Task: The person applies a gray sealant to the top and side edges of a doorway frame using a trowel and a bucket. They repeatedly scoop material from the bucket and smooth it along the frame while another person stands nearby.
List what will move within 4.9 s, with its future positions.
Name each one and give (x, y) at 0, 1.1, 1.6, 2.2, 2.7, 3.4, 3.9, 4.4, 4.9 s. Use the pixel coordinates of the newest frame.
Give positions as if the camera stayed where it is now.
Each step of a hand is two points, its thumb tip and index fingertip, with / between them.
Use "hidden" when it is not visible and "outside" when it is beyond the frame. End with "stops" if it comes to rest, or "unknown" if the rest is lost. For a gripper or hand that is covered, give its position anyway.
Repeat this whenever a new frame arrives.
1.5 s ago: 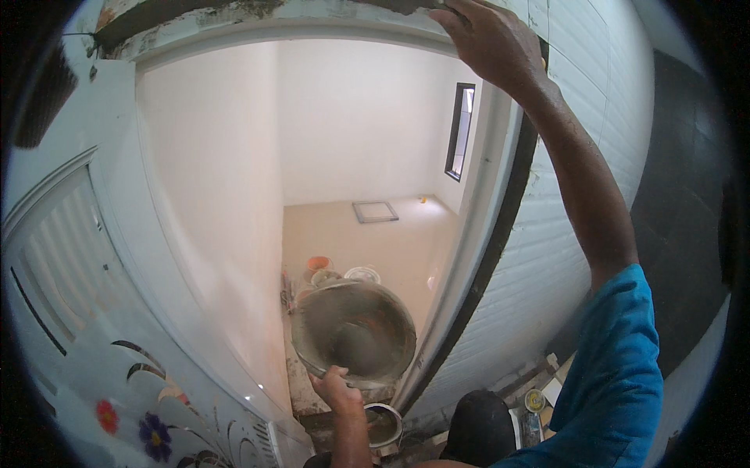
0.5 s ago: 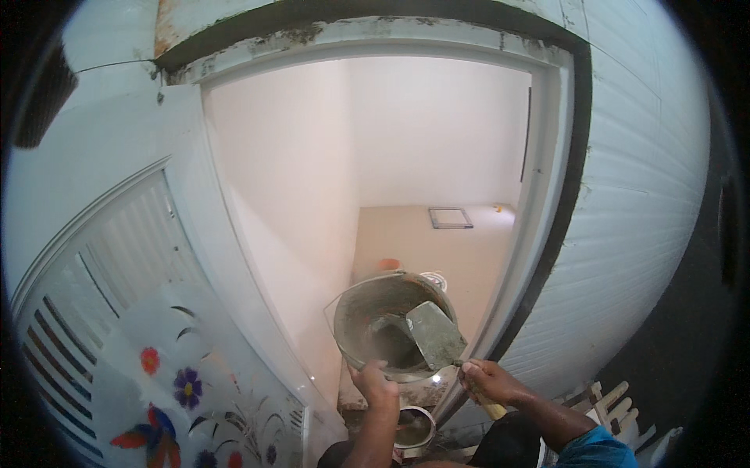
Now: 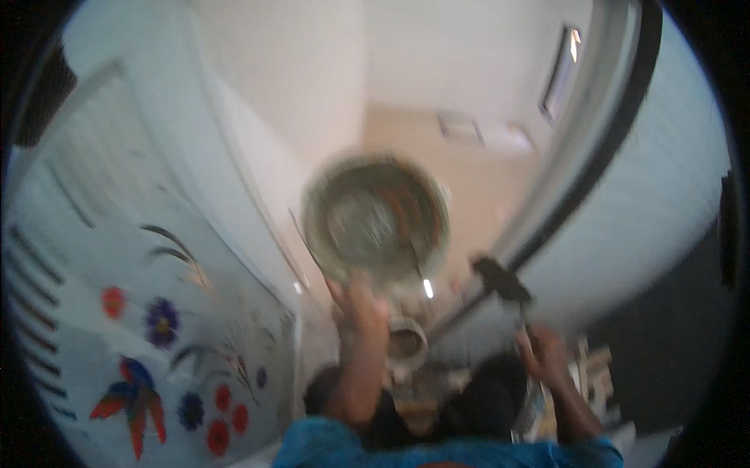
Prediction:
mortar-coated bucket: (375, 222) (439, 249) (464, 249) (513, 242) (471, 258) (469, 256) (469, 258) (478, 258) (478, 260)
trowel with wooden handle: (513, 302) (492, 288) (614, 106) outside outside outside outside outside outside
left hand: (363, 276)/(329, 260) (446, 322)/(411, 314) (459, 296)/(430, 279) (504, 279)/(474, 263) (461, 293)/(427, 280) (460, 292)/(426, 275) (459, 294)/(426, 280) (469, 293)/(440, 278) (466, 294)/(441, 279)
right hand: (515, 337)/(518, 328) (518, 316)/(522, 304) (627, 168)/(632, 153) outside outside (506, 0)/outside outside outside outside

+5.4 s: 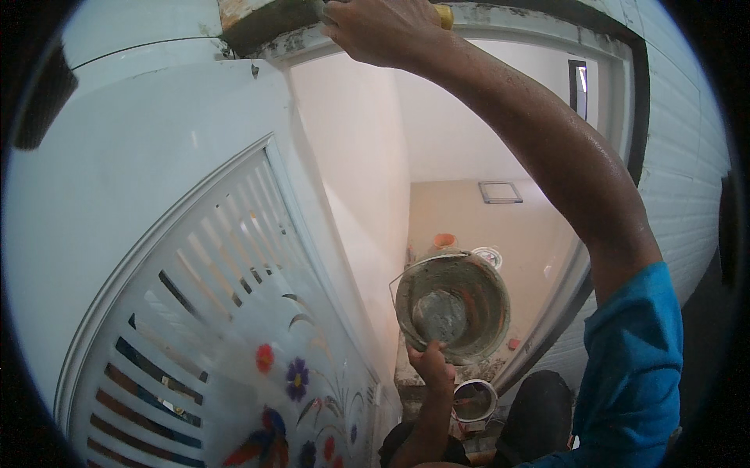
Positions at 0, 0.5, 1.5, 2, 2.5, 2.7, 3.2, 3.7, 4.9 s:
mortar-coated bucket: (452, 308) (452, 308) (451, 309) (436, 302) (461, 300) (470, 294) (483, 294) (483, 294) (452, 302)
trowel with wooden handle: (307, 14) (347, 15) (472, 20) (510, 337) (568, 319) (564, 316) (508, 305) (480, 309) (502, 321)
right hand: (347, 18)/(353, 10) (373, 23)/(390, 23) (506, 91)/(506, 91) (531, 346)/(523, 360) (583, 350)/(588, 336) (592, 331)/(591, 313) (548, 327)/(549, 315) (502, 339)/(501, 332) (543, 334)/(540, 318)

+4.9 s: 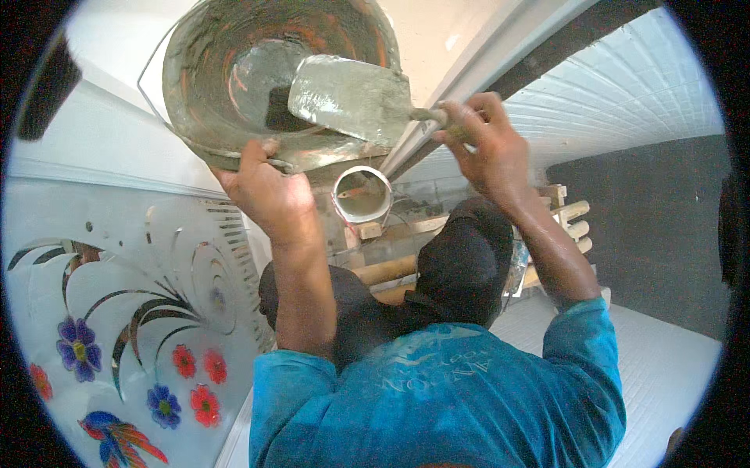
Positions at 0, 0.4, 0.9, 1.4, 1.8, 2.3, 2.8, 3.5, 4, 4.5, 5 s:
mortar-coated bucket: (279, 82) (279, 88) (325, 107) (284, 104) (306, 112) (303, 114) (290, 118) (308, 115) (308, 114) (311, 113) (301, 114)
trowel with wooden handle: (375, 105) (484, 119) (429, 154) (394, 124) hidden hidden hidden hidden hidden hidden hidden
left hand: (268, 146)/(225, 127) (260, 140)/(219, 123) (292, 130)/(247, 98) (268, 131)/(237, 113) (276, 146)/(246, 119) (276, 151)/(249, 125) stops
right hand: (450, 136)/(445, 108) (516, 161)/(515, 131) (478, 173)/(478, 180) (427, 182)/(410, 163) unknown

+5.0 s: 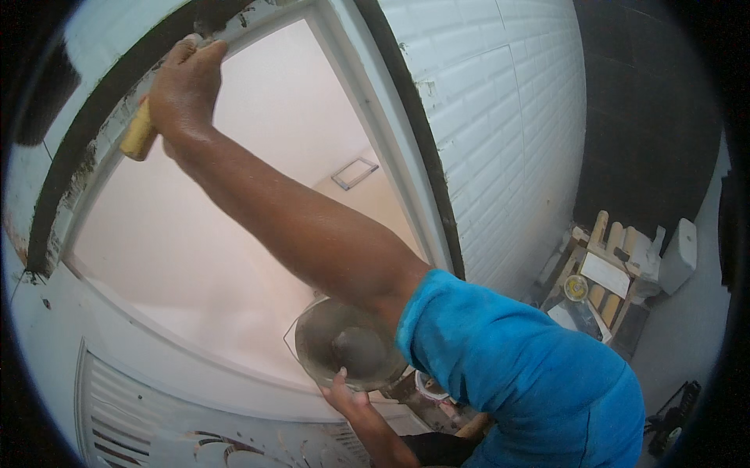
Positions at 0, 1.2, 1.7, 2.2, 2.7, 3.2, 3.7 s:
mortar-coated bucket: (349, 344) (343, 349) (347, 342) (343, 347) (347, 343) (342, 342) (326, 339)
trowel with wooden handle: (202, 29) (180, 15) (237, 7) (207, 16) outside (327, 274) (451, 330)
left hand: (346, 372)/(320, 364) (342, 377)/(314, 369) (342, 374)/(313, 367) (341, 376)/(313, 369) (342, 378)/(314, 371) (339, 375)/(314, 373) (339, 375)/(311, 376)
right hand: (189, 39)/(189, 53) (174, 14)/(162, 32) (229, 9)/(210, 23) (204, 19)/(184, 40) outside/(236, 5) (375, 286)/(370, 279) (483, 325)/(481, 316)

